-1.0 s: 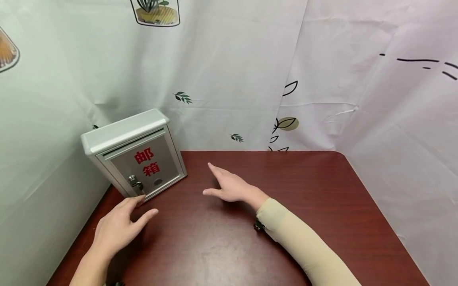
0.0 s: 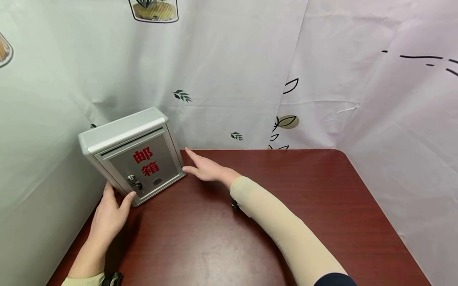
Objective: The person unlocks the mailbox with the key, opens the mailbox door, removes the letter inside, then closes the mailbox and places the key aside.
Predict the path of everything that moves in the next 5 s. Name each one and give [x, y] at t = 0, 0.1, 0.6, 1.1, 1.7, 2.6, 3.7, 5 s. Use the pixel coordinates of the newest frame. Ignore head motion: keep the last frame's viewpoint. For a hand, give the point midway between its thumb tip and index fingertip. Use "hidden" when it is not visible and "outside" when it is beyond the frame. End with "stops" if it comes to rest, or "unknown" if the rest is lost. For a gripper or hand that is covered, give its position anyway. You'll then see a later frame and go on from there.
silver metal mailbox: [136, 156] [136, 156] [136, 156] [137, 156] [140, 157] [156, 155] [188, 150] [222, 148]
left hand: [114, 185] [113, 184] [105, 182] [104, 181] [108, 181] [127, 177] [157, 167] [190, 159]
right hand: [178, 158] [177, 156] [171, 153] [172, 152] [175, 155] [191, 155] [221, 154] [252, 156]

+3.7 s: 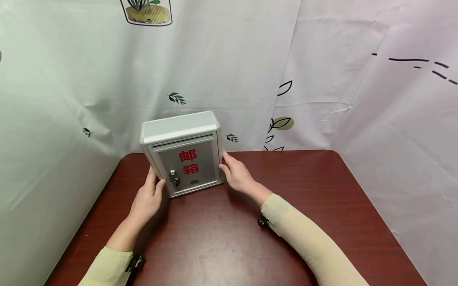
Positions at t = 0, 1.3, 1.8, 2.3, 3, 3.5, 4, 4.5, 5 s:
silver metal mailbox: [184, 153] [219, 150] [227, 150] stops
left hand: [152, 171] [186, 163] [193, 161] stops
right hand: [217, 157] [248, 158] [254, 159] [256, 159] [259, 156] [263, 152] [243, 165] [227, 170] [212, 171]

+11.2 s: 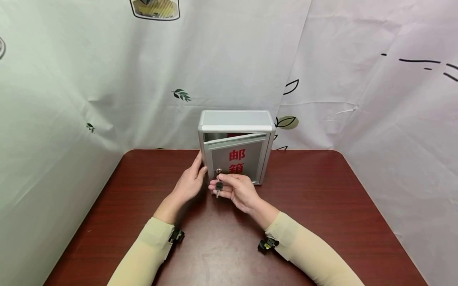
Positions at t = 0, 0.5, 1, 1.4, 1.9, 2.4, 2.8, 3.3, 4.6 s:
bunch of black-headed keys: [219, 184] [222, 189] [229, 197] [237, 201] [247, 206] [258, 209] [265, 210] [272, 211] [283, 211]
right hand: [214, 179] [215, 184] [222, 193] [230, 200] [242, 206] [253, 209] [260, 209] [268, 211] [280, 209]

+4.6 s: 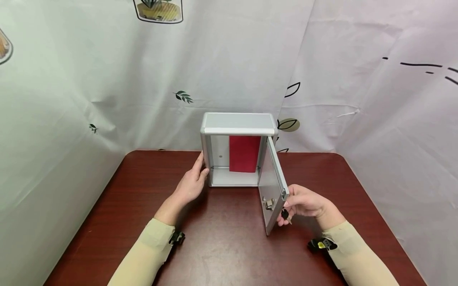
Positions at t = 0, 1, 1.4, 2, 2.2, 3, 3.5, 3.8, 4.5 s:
left hand: [201, 160] [212, 164] [225, 163] [229, 153] [230, 153] [236, 154] [239, 154] [238, 153] [234, 162]

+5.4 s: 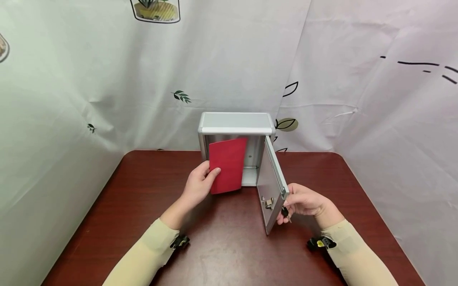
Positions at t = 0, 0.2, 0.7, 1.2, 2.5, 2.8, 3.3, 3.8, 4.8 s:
red envelope: [227, 165] [221, 167] [206, 169] [190, 170] [168, 173] [167, 176] [165, 183] [164, 187] [163, 189]
left hand: [216, 171] [210, 171] [195, 174] [179, 175] [156, 173] [154, 176] [151, 183] [149, 185] [140, 189]

